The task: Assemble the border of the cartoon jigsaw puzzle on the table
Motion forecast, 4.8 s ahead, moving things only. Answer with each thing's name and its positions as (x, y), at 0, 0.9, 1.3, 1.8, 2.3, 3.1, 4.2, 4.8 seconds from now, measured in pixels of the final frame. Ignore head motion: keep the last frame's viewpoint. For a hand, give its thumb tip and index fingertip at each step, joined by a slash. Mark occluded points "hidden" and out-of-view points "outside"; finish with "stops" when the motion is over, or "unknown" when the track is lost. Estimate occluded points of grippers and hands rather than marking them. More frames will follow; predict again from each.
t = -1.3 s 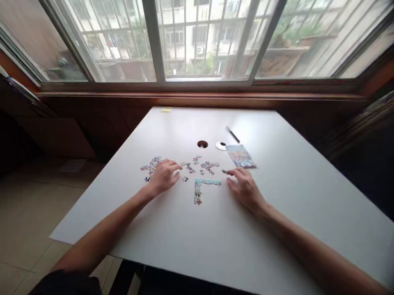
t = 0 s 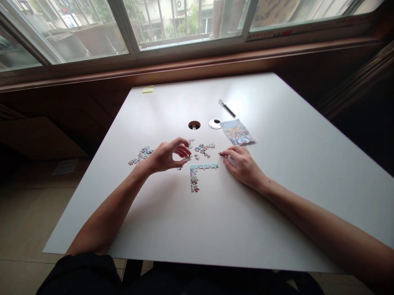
left hand: (188, 162)/(190, 150) (176, 158)/(179, 156) (175, 159)/(178, 160) (172, 159)/(176, 157) (172, 160)/(176, 158) (174, 159)/(176, 158) (178, 150)/(182, 151) (182, 147)/(185, 149)

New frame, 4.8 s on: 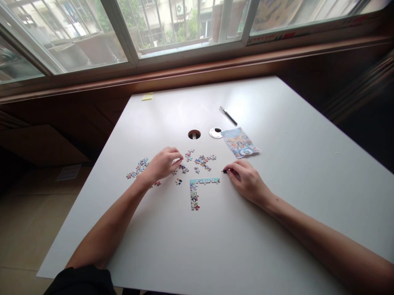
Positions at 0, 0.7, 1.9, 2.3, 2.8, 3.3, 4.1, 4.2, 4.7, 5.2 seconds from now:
reddish jigsaw piece: (188, 157) (188, 155) (182, 157) (181, 159) stops
left hand: (182, 161)/(185, 162) (187, 165)/(189, 170) (176, 157)/(185, 157) (180, 163)/(181, 162) stops

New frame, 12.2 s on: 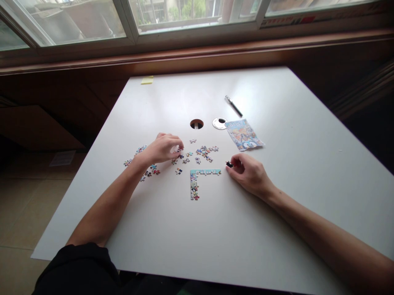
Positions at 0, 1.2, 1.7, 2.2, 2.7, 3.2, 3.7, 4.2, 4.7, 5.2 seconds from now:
left hand: (179, 152)/(180, 153) (180, 152)/(181, 152) (179, 152)/(181, 153) (178, 150)/(181, 152) (169, 146)/(175, 148) (169, 146)/(174, 147) (165, 150)/(172, 151) (166, 168)/(169, 165) (176, 172)/(178, 163) (174, 172)/(179, 165)

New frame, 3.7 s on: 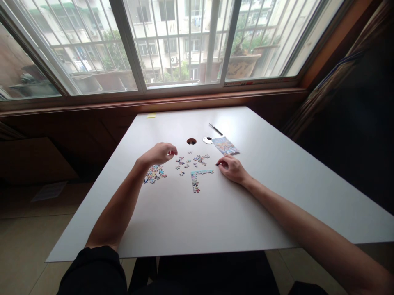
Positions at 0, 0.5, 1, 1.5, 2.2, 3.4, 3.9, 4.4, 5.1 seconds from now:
left hand: (172, 156)/(177, 157) (173, 170)/(174, 170) (180, 174)/(181, 167) (178, 174)/(182, 169) (178, 173)/(181, 170) (170, 175)/(171, 177) (173, 174)/(175, 175) (176, 174)/(180, 171) (178, 175)/(181, 172)

